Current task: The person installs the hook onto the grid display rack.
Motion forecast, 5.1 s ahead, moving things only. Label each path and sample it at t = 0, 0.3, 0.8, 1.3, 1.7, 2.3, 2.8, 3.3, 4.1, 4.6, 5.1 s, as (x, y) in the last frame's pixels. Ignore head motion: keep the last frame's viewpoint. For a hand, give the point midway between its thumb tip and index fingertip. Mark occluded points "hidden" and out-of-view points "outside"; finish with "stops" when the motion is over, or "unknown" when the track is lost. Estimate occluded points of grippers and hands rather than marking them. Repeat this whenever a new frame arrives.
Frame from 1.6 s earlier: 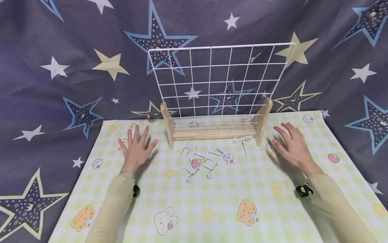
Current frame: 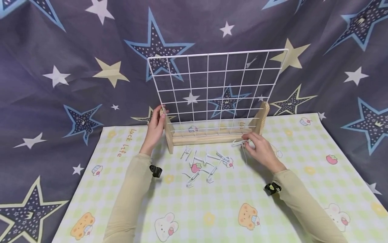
long white metal hook: (242, 145) (242, 145) (242, 145) (242, 147) (242, 147) (242, 151) (240, 147) (237, 141) (235, 135) (227, 128) (225, 117)
right hand: (238, 140) (238, 140) (236, 141) (236, 144) (239, 145) (240, 147) (238, 145) (235, 140) (234, 133) (227, 126) (225, 116)

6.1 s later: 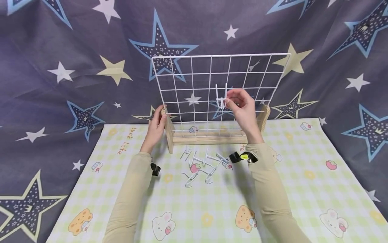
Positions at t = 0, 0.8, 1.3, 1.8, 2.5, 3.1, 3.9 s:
long white metal hook: (221, 99) (220, 84) (218, 87) stops
right hand: (222, 97) (219, 84) (218, 88) (219, 100) (217, 116) (218, 126) (215, 140)

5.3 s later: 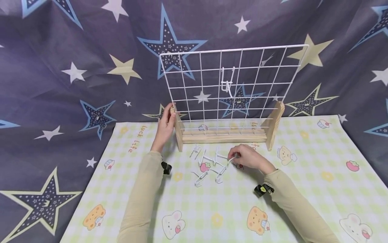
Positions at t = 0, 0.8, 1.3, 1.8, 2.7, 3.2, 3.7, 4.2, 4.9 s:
short white metal hook: (235, 159) (235, 157) (236, 154) (239, 151) (239, 143) (238, 136) (240, 128) (241, 120) (238, 124)
right hand: (225, 160) (228, 150) (230, 147) (232, 145) (235, 137) (238, 131) (241, 125) (242, 117) (235, 122)

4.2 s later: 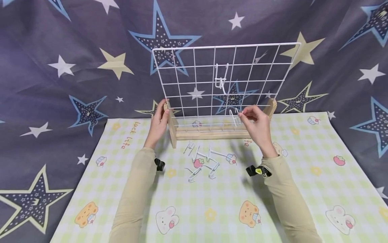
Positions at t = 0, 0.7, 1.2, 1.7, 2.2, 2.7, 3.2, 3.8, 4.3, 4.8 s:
short white metal hook: (235, 117) (231, 121) (230, 123) stops
right hand: (236, 114) (229, 119) (225, 128) (224, 130) (226, 132) (225, 137) (217, 142) (206, 148) (206, 150) (210, 152)

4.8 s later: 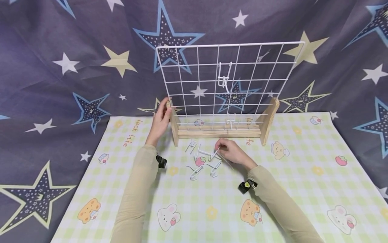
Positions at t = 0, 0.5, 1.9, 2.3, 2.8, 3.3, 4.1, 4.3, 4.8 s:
long white metal hook: (216, 154) (220, 157) (234, 143) (239, 134) (245, 124) (250, 113) (252, 102) (250, 105) (250, 105)
right hand: (212, 150) (215, 151) (233, 143) (238, 135) (243, 125) (249, 113) (250, 103) (249, 106) (247, 109)

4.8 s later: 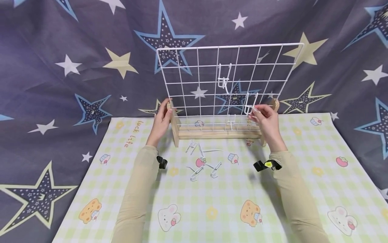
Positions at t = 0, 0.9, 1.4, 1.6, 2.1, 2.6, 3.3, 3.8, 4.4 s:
short white metal hook: (215, 169) (215, 169) (215, 169) (215, 169) (215, 169) (215, 169) (215, 169) (220, 161) (226, 155)
right hand: (247, 110) (243, 123) (236, 130) (232, 133) (217, 145) (206, 159) (204, 162) (211, 152) (219, 148)

